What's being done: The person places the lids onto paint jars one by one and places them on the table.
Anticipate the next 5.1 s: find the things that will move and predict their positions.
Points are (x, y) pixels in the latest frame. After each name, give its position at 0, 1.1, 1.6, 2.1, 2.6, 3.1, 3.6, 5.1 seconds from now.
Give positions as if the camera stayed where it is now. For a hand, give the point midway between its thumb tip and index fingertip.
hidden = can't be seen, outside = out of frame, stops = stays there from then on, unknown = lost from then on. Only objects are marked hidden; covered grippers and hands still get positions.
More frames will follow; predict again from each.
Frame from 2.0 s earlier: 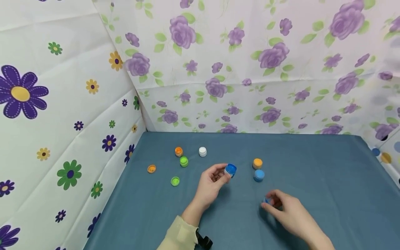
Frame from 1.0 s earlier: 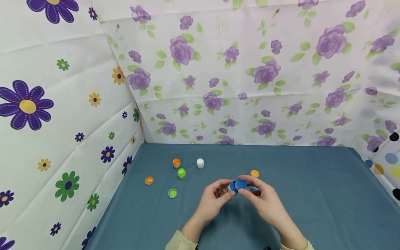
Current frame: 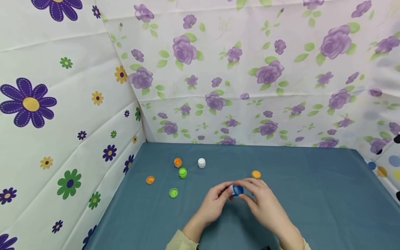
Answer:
dark blue paint jar: (233, 190) (234, 190) (235, 191) (235, 190) (235, 192) (235, 194) (238, 197) (246, 180)
dark blue jar lid: (239, 190) (241, 190) (241, 192) (242, 191) (242, 192) (243, 192) (243, 196) (247, 176)
left hand: (232, 184) (234, 186) (234, 188) (234, 188) (235, 189) (235, 192) (239, 195) (242, 180)
right hand: (233, 188) (236, 186) (237, 192) (239, 191) (237, 191) (236, 192) (237, 195) (260, 201)

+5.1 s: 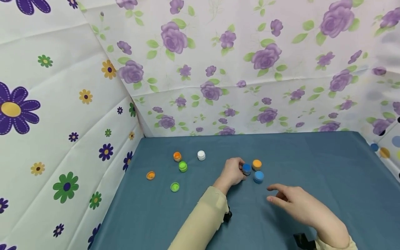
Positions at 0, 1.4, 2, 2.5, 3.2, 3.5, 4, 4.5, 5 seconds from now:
green paint jar: (183, 167) (183, 167) (182, 167) (182, 166) (183, 167) (183, 167) (180, 165) (162, 161) (157, 159)
left hand: (242, 171) (242, 168) (196, 157) (184, 162) (182, 164) (182, 164) (180, 162) (165, 157) (160, 155)
right hand: (261, 192) (265, 197) (266, 202) (262, 201) (260, 203) (260, 203) (250, 205) (197, 186) (177, 186)

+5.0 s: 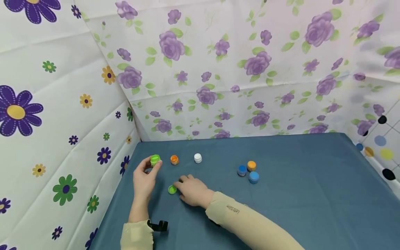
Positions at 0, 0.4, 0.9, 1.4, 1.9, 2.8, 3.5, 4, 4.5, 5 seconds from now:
green paint jar: (155, 160) (156, 161) (159, 161) (162, 161) (165, 161) (217, 170) (225, 176) (226, 177) (230, 180) (227, 176)
green jar lid: (172, 190) hidden hidden hidden hidden (238, 168) (232, 172) (233, 175) (238, 180) (235, 177)
left hand: (158, 158) (158, 158) (162, 158) (164, 159) (167, 158) (218, 168) (226, 174) (226, 176) (230, 179) (227, 175)
right hand: (175, 188) (169, 193) (171, 194) (172, 197) (176, 194) (233, 162) (227, 169) (227, 174) (236, 178) (231, 174)

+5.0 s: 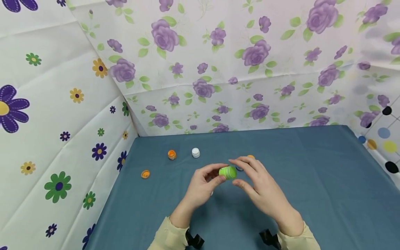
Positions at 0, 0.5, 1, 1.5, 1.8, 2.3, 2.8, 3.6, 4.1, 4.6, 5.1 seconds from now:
green paint jar: (224, 172) (226, 175) (227, 175) (227, 178) (225, 175) (227, 179) (226, 177) (229, 183) (228, 179) (237, 176) (240, 176)
green jar lid: (232, 173) (233, 176) (234, 177) (234, 179) (232, 177) (233, 179) (234, 178) (235, 182) (230, 176) (238, 174) (240, 173)
left hand: (224, 170) (226, 174) (226, 174) (227, 175) (225, 173) (227, 177) (226, 176) (230, 182) (229, 177) (236, 176) (238, 175)
right hand: (228, 170) (231, 175) (231, 175) (235, 176) (230, 176) (231, 176) (229, 177) (231, 182) (244, 171) (253, 170) (254, 171)

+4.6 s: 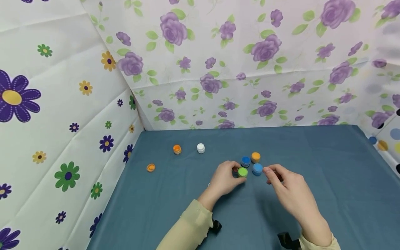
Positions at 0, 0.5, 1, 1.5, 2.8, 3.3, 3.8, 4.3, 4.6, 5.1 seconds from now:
left hand: (241, 173) (243, 172) (242, 172) (242, 172) (199, 146) stops
right hand: (259, 167) (260, 169) (258, 170) (256, 171) (239, 181) (235, 183) (235, 187) (235, 188) (236, 188) (228, 185)

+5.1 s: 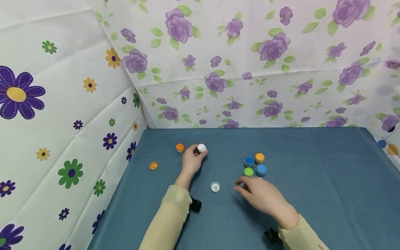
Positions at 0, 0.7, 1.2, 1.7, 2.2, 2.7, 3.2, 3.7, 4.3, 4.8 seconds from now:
white paint jar: (201, 149) (200, 157) (200, 159) (201, 159) (211, 163) (219, 168) (218, 167) (218, 168) (218, 169) (220, 171)
white jar lid: (215, 187) (215, 187) (214, 187) (216, 190) (230, 164) (230, 162) (228, 163) (225, 166) (225, 168) (226, 169)
left hand: (203, 147) (200, 156) (200, 156) (200, 158) (209, 161) (216, 166) (216, 166) (216, 166) (218, 168) (219, 170)
right hand: (231, 186) (209, 184) (208, 188) (210, 188) (224, 162) (225, 158) (224, 160) (221, 163) (220, 167) (221, 169)

